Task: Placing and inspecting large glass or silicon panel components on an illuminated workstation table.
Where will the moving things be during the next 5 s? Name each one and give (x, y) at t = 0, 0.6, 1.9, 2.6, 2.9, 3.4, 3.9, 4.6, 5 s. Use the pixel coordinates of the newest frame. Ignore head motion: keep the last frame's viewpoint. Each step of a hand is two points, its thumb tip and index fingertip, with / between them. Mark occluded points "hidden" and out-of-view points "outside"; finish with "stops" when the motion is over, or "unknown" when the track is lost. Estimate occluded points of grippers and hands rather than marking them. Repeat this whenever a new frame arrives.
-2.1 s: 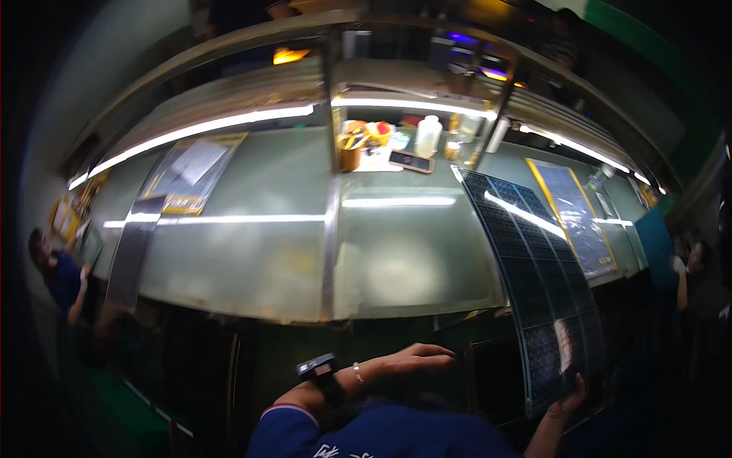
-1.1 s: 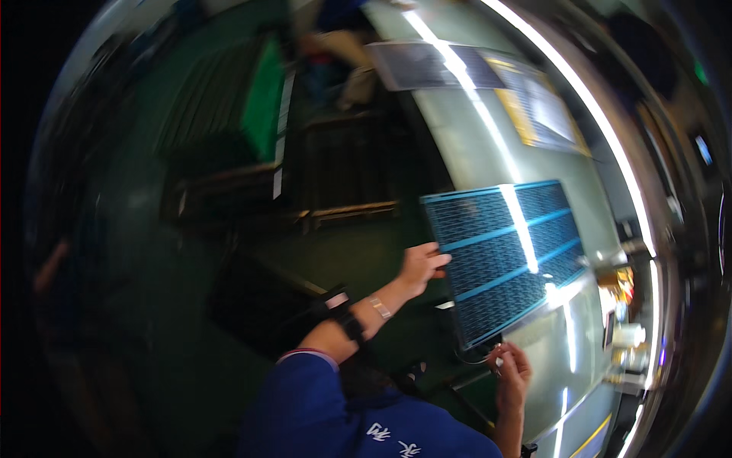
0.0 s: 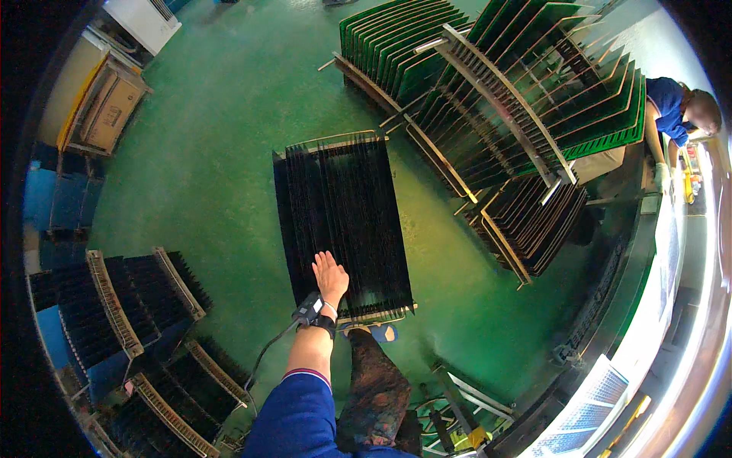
transparent film with black circuit pattern: (581, 418) (581, 418) (581, 418) (581, 418) (581, 418) (579, 415) (583, 414) (582, 396) (582, 396)
left hand: (339, 266)/(327, 250) (325, 244)/(320, 238) unknown
right hand: outside/(527, 457) outside outside outside outside outside outside outside outside

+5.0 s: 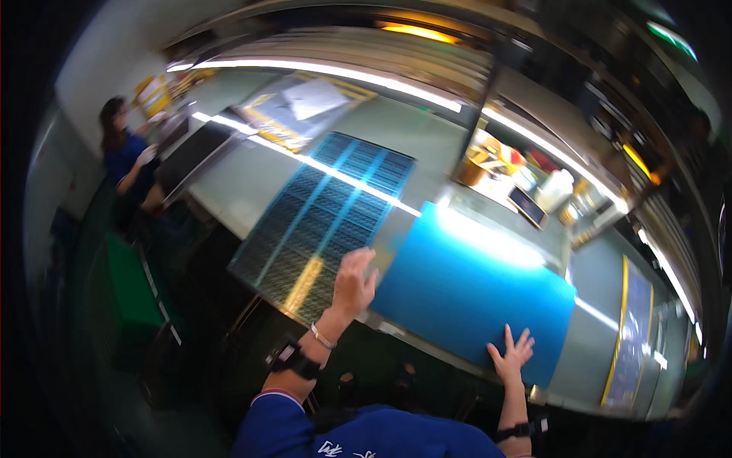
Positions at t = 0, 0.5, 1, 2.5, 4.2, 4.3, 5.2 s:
transparent film with black circuit pattern: (324, 220) (336, 222) (338, 220) (377, 285) (479, 302) (479, 302) (473, 314)
blue panel: (475, 292) (480, 310) stops
left hand: (379, 280)/(373, 261) (338, 326)/(340, 308) (330, 333)/(331, 325) (246, 332)/(278, 336) (373, 313)/(395, 291) (373, 312)/(395, 290) (360, 310)/(386, 289)
right hand: (490, 348)/(508, 328) (368, 290)/(363, 268) (362, 277)/(360, 253) (331, 365)/(319, 353) (556, 390)/(561, 385) (556, 389)/(561, 384) (569, 309)/(575, 298)

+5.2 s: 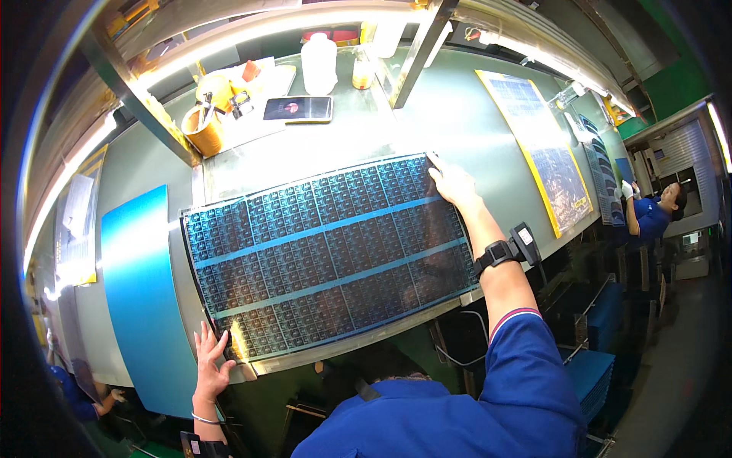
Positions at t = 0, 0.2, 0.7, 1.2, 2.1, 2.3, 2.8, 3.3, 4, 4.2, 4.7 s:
transparent film with black circuit pattern: (332, 258) (329, 256) (331, 258) (337, 258) (340, 251) (340, 253) (334, 267) (334, 291) hidden hidden hidden
blue panel: (146, 303) (146, 303) (146, 303) (146, 303) (146, 303) (146, 303) (146, 303) (146, 303) (146, 303) (146, 303) (96, 342)
blue panel: (332, 258) (332, 258) (332, 258) (332, 258) (332, 258) (332, 258) (336, 266) (337, 285) (320, 249) (298, 254) (242, 312)
left hand: (234, 366)/(228, 333) (232, 366)/(227, 333) (234, 367)/(228, 333) (249, 340)/(232, 315) (208, 226)/(193, 211) (211, 229)/(189, 215) (223, 263)/(190, 246) (269, 381)/(267, 368) (208, 319)/(170, 302) (235, 391)/(198, 376) outside
right hand: (433, 171)/(432, 152) (431, 168)/(429, 152) (429, 169)/(428, 154) (430, 171)/(434, 153) (467, 288)/(477, 241) (408, 296)/(399, 262) (450, 194)/(461, 172) (495, 288)/(501, 273) (328, 322)/(318, 299) (316, 320)/(305, 296) (317, 277)/(315, 252)

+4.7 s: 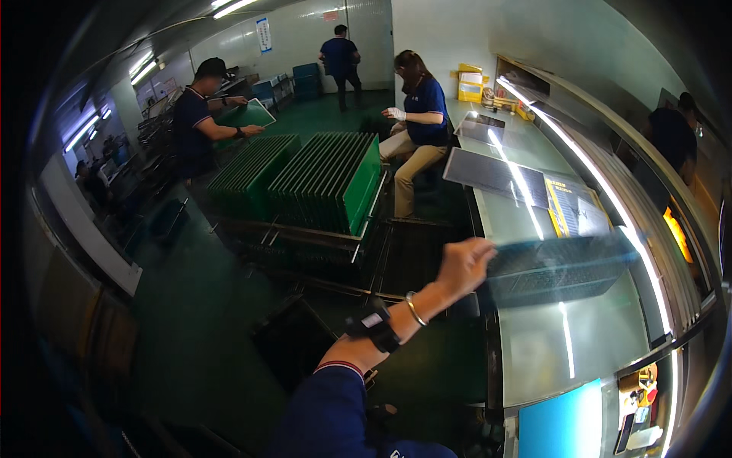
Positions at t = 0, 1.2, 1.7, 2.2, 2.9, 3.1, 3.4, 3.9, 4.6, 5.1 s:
blue panel: (560, 269) (503, 329) (431, 312) (244, 343) (273, 360) (275, 358) (275, 360) (275, 360) (278, 351) (292, 354)
transparent film with black circuit pattern: (560, 269) (519, 315) (545, 318) (566, 344) (592, 346) (585, 352) (592, 353) (592, 355) (589, 358) (569, 329)
left hand: (494, 250)/(495, 245) (477, 336)/(480, 332) (399, 326)/(403, 317) (250, 370)/(249, 360) (278, 380)/(268, 373) (283, 380)/(274, 374) (287, 380)/(279, 375) (294, 382)/(286, 377) (292, 373)/(285, 366) (306, 369)/(286, 369)
right hand: outside (496, 383)/(489, 391) (603, 373)/(602, 372) (606, 391)/(605, 389) (634, 389)/(633, 387) (629, 392)/(627, 392) (633, 396)/(632, 394) (632, 403)/(631, 398) (632, 411)/(629, 407) (586, 411)/(582, 407)

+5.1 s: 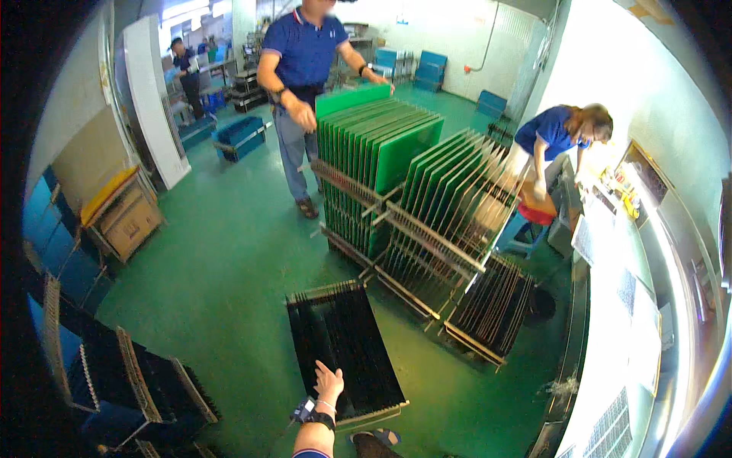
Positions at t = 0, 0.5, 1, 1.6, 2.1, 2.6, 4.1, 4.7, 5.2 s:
blue panel: (334, 349) (335, 334) (330, 348) hidden hidden hidden hidden hidden hidden
transparent film with black circuit pattern: (600, 433) outside outside outside outside hidden outside stops
left hand: (343, 372)/(319, 361) (338, 397)/(333, 394) (354, 392)/(340, 400) (361, 392)/(353, 391) outside unknown

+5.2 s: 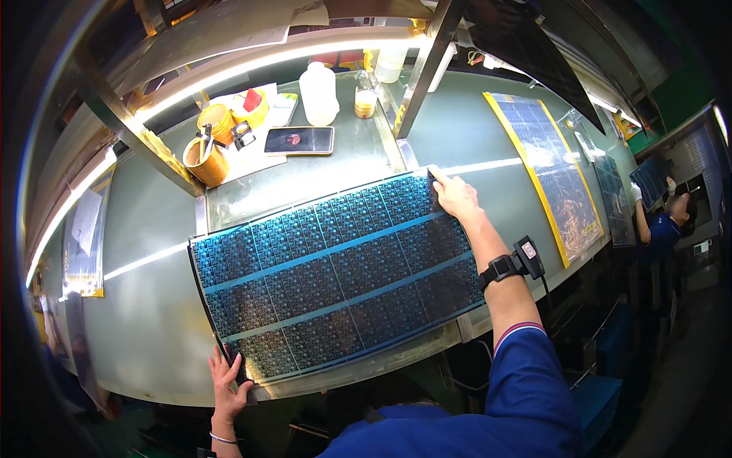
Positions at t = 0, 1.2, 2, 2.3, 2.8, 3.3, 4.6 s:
blue panel: (337, 281) (337, 281) (337, 281) (337, 281) (337, 281) (328, 327) (610, 3)
transparent film with black circuit pattern: (337, 281) (334, 282) (347, 275) (344, 273) (335, 273) (328, 327) (608, 3)
left hand: (252, 385)/(242, 356) (222, 254)/(205, 239) (209, 254)/(195, 239) (214, 257)/(198, 240) (212, 284)/(188, 269) (264, 424)/(234, 400) (210, 406)/(190, 389)
right hand: (437, 183)/(433, 168) (433, 188)/(439, 172) (476, 302)/(485, 263) (392, 317)/(378, 286) (446, 215)/(459, 190) (452, 369)/(460, 331) (612, 19)/(606, 18)

